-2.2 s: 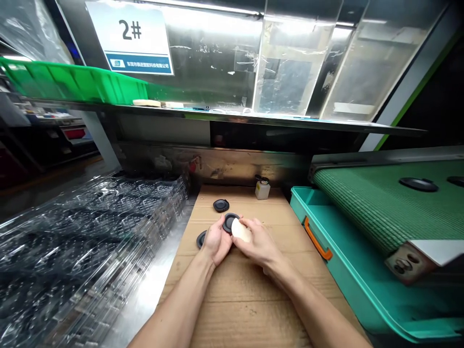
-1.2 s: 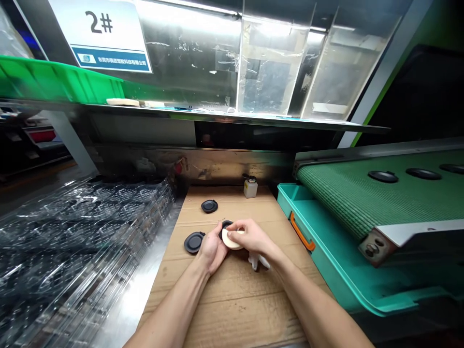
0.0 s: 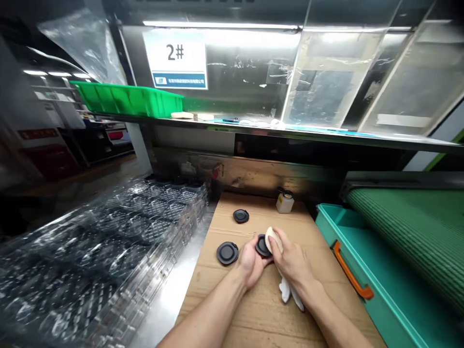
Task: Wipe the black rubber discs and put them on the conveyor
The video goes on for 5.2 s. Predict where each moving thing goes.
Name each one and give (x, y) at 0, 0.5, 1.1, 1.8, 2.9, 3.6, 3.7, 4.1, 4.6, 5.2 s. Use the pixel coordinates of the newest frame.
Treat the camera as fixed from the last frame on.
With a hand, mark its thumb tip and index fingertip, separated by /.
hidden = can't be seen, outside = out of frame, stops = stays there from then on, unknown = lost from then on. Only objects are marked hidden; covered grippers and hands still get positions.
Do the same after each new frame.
black rubber disc: (263, 246) (262, 246) (266, 243) (278, 252) (261, 242) (265, 245) stops
white half-round sponge: (272, 239) (265, 239) (290, 232) (283, 236) (278, 245) (273, 249) (271, 251) (270, 255) (274, 246) (294, 237)
left hand: (259, 234)/(270, 235) (263, 234)/(273, 234) (259, 233)/(271, 235) (290, 265)/(274, 225) (256, 234)/(262, 233) (261, 236)/(267, 235) (264, 236)/(269, 235) (264, 237)/(268, 234) (261, 236)/(266, 234) (260, 236)/(267, 237)
right hand: (271, 242)/(272, 230) (268, 242)/(269, 227) (293, 230)/(294, 225) (285, 236)/(289, 240) (280, 241)/(276, 239) (277, 243)/(270, 239) (275, 245)/(269, 240) (273, 249)/(267, 247) (279, 240)/(275, 236) (295, 234)/(294, 230)

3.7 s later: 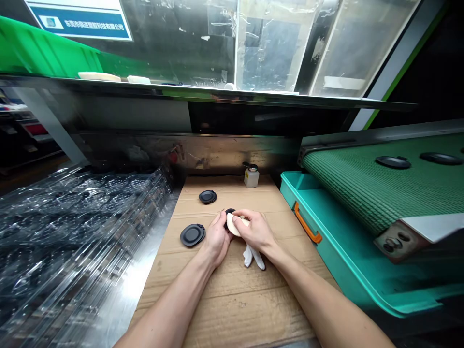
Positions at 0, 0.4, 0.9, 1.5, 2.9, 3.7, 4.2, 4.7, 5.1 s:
black rubber disc: (230, 217) (230, 216) (228, 220) (231, 219) (230, 218) (243, 219) (225, 221) (220, 204) (212, 191)
white half-round sponge: (234, 224) (234, 228) (238, 219) (258, 207) (247, 218) (255, 209) (251, 214) (253, 212) (255, 212)
left hand: (226, 212)/(231, 210) (227, 212)/(231, 209) (224, 212)/(229, 210) (223, 212)/(231, 212) (224, 210)/(229, 211) (252, 236)/(229, 205) (239, 227)/(238, 222) (230, 213)/(222, 189) (219, 200)/(213, 180)
right hand: (238, 217)/(233, 215) (236, 222)/(231, 222) (242, 212)/(239, 210) (258, 204)/(258, 201) (247, 213)/(241, 212) (253, 209)/(252, 207) stops

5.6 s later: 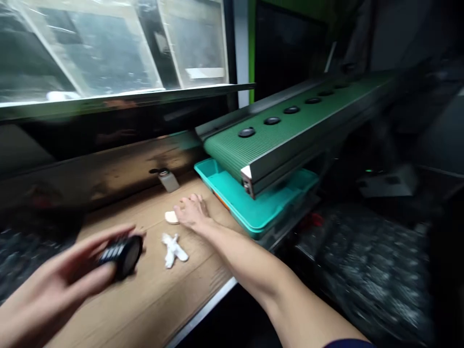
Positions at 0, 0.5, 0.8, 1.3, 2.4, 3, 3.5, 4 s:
red air blow gun: (313, 220) (316, 228) (332, 224) outside outside outside outside outside
right hand: (175, 212)/(181, 208) (313, 231)/(322, 222) (325, 224)/(327, 220) outside outside outside outside outside

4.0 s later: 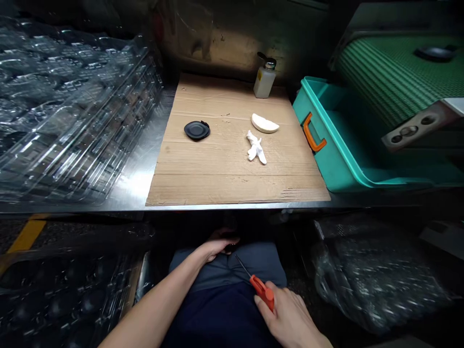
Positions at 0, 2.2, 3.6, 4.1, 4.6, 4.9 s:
stack of black rubber discs: (229, 244) (162, 243) (79, 294) (71, 293) (90, 293) hidden
red air blow gun: (262, 292) (388, 222) hidden hidden hidden hidden
left hand: (240, 240)/(237, 233) (158, 240)/(159, 230) (19, 315)/(96, 254) (8, 313)/(80, 253) (34, 309)/(115, 239) unknown
right hand: (262, 297)/(265, 297) (263, 266)/(258, 256) unknown

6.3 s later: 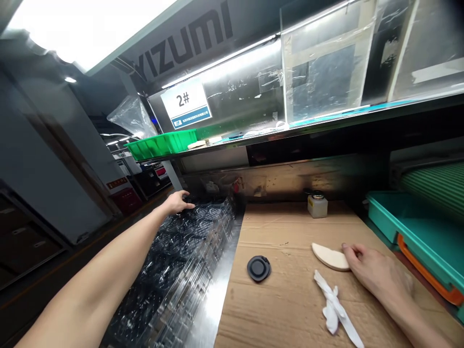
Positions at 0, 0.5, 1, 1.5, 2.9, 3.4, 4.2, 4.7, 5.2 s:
stack of black rubber discs: (186, 198) (197, 199) hidden hidden hidden hidden hidden hidden hidden
white half-round sponge: (331, 257) (331, 257) (331, 257) (327, 252) (332, 237) (335, 237) (339, 237) (292, 238) (297, 243)
black rubber disc: hidden hidden outside outside outside outside (307, 252) (290, 249) (290, 244)
left hand: (196, 207)/(190, 196) (210, 206)/(202, 193) (237, 206)/(234, 201) (370, 343)/(363, 298) (365, 325)/(373, 296) outside (301, 244)/(299, 236) (286, 238)/(298, 236) (288, 238)/(296, 237)
right hand: (345, 246)/(350, 259) (346, 246)/(349, 258) (348, 247)/(351, 256) (325, 257)/(324, 241) (328, 239)/(333, 236) unknown

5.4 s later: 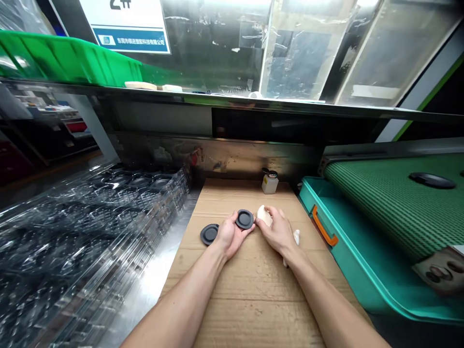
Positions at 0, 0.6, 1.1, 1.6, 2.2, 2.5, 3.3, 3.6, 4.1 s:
white half-round sponge: (264, 216) (264, 215) (247, 213) (254, 219) (257, 222) (255, 210) (252, 209) (266, 207) (264, 218)
right hand: (260, 219)/(264, 208) (261, 214)/(263, 209) (246, 220)/(251, 219) (253, 218)/(257, 214) (255, 220)/(257, 218) (252, 215)/(255, 215) (247, 218)/(252, 217) (265, 209)/(268, 208) (264, 215)/(268, 215)

